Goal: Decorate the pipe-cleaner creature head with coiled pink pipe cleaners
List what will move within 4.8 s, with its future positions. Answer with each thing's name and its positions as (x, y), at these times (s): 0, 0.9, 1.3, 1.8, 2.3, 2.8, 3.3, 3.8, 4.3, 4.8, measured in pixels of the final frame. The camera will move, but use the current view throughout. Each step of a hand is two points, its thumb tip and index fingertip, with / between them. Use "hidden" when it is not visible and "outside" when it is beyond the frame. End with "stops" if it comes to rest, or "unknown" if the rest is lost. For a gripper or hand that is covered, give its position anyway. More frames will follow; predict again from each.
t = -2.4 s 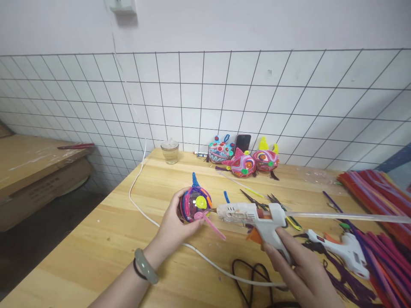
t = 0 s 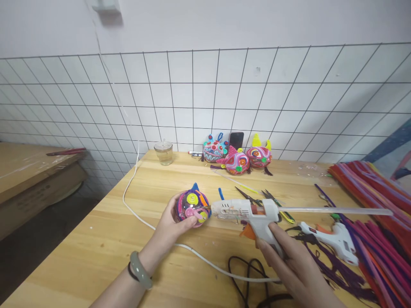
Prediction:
multicolored pipe-cleaner creature head: (193, 207) (196, 213) (197, 214) (198, 215) (198, 216) (197, 217) (198, 217) (194, 212) (193, 209) (196, 213)
white hot glue gun with long glue stick: (255, 216) (256, 219) (255, 219) (257, 219) (257, 223) (255, 223) stops
coiled pink pipe cleaner: (195, 213) (192, 203) (195, 203) (196, 202) stops
left hand: (197, 215)/(189, 194) (194, 210)/(195, 201) (196, 211)/(196, 202) (195, 210)/(198, 203) (195, 211)/(197, 206) (195, 211)/(198, 206) (196, 210)/(199, 206) (196, 210)/(193, 200) (196, 211)/(191, 198) (196, 212)/(194, 201)
right hand: (260, 242)/(261, 237) (261, 251)/(263, 238) (259, 248)/(265, 252) (260, 248)/(264, 242) (258, 252)/(264, 256) (256, 253)/(259, 251) (255, 250)/(255, 250) (256, 250)/(255, 242) (258, 250)/(257, 246) (258, 251)/(252, 233)

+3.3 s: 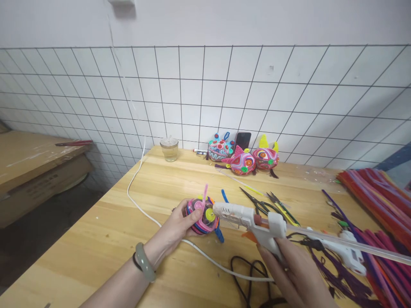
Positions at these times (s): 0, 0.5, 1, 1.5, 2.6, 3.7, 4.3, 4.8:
multicolored pipe-cleaner creature head: (202, 215) (199, 209) (198, 207) (201, 210) (201, 212) (200, 205) (199, 203) (201, 206)
white hot glue gun with long glue stick: (260, 226) (261, 223) (260, 225) (260, 224) (260, 225) (267, 217) (265, 220) (262, 223)
coiled pink pipe cleaner: (204, 201) (201, 200) (201, 202) (203, 202) (203, 202) (202, 212) (204, 218) (206, 223)
left hand: (201, 208)/(204, 203) (201, 207)/(198, 198) (201, 208)/(196, 195) (202, 210)/(199, 198) (202, 211)/(200, 200) (205, 216)/(199, 189) (204, 219)/(194, 186) (205, 224)/(196, 188)
right hand: (261, 251)/(261, 251) (262, 251)/(261, 243) (264, 252)/(263, 248) (264, 252)/(259, 234) (263, 251)/(258, 240) (273, 249)/(271, 230) (273, 249)/(271, 236) (269, 253)/(267, 236)

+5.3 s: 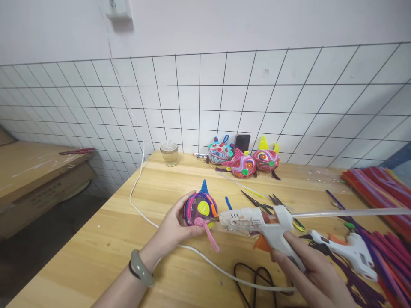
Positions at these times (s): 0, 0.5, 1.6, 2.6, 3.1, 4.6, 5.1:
coiled pink pipe cleaner: (206, 228) (206, 227) (201, 220) (197, 216) (200, 219) (206, 225) (205, 224)
left hand: (205, 229)/(196, 192) (205, 228)/(195, 192) (203, 224)/(196, 195) (199, 219)/(197, 198) (202, 223)/(200, 199) (207, 230)/(199, 197) (206, 230)/(198, 197)
right hand: (277, 254)/(274, 238) (277, 253)/(276, 241) (276, 256)/(276, 248) (274, 257)/(278, 253) (275, 261)/(278, 254) (274, 263)/(273, 247) unknown

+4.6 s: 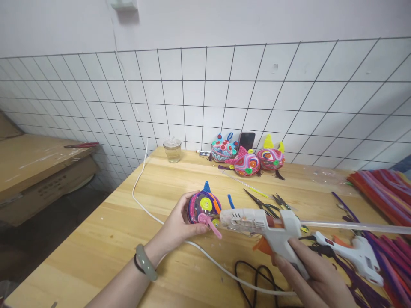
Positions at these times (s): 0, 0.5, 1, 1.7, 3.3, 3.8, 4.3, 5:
white hot glue gun with long glue stick: (271, 228) (273, 226) (275, 224) (275, 224) hidden hidden (279, 225) (279, 225)
coiled pink pipe cleaner: (209, 222) (208, 221) (207, 219) (208, 222) (208, 221) (204, 217) stops
left hand: (210, 227)/(201, 194) (208, 227)/(201, 194) (209, 225)/(201, 194) (211, 227)/(199, 193) (209, 225)/(199, 193) (204, 221)/(202, 195) (203, 217)/(202, 196) (202, 217)/(202, 195)

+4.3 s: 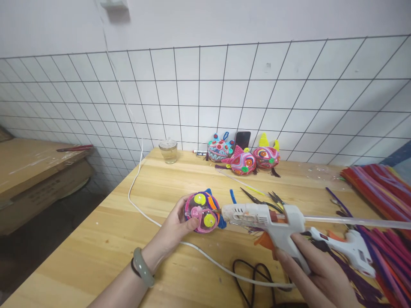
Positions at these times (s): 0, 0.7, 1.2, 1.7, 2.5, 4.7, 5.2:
white hot glue gun with long glue stick: (274, 222) (274, 222) (275, 223) (274, 223) (270, 224) (268, 222) (267, 206)
right hand: (279, 256)/(281, 248) (279, 257)/(283, 250) (277, 259)/(281, 250) (277, 257)/(284, 256) (277, 257)/(279, 244) (272, 252)/(274, 237) (273, 223)/(271, 231)

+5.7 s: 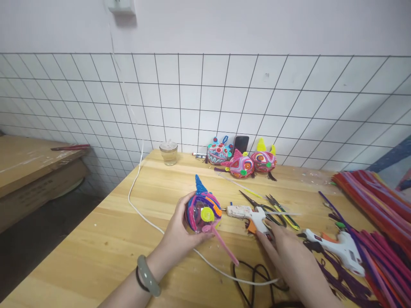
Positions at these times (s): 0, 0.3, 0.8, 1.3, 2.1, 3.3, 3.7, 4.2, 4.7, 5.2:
multicolored pipe-cleaner creature head: (203, 211) (206, 215) (206, 214) (207, 215) (207, 214) (209, 218) (209, 216) stops
coiled pink pipe cleaner: (217, 234) (221, 240) (222, 240) (224, 241) (224, 238) (227, 245) (227, 240) (222, 244) stops
left hand: (214, 231)/(198, 194) (213, 233)/(199, 197) (212, 230)/(201, 195) (214, 230)/(202, 197) (213, 227)/(202, 197) (215, 233)/(207, 201) (217, 232)/(207, 201) (217, 231)/(205, 204) (215, 231)/(205, 204) (213, 230)/(202, 201)
right hand: (258, 231)/(261, 223) (228, 234)/(227, 245) (215, 227)/(214, 237) (217, 227)/(220, 237) (218, 228)/(215, 234) (223, 232)/(225, 240) (221, 228)/(225, 242) (218, 229)/(220, 243) (219, 231)/(220, 242) (218, 229)/(217, 239)

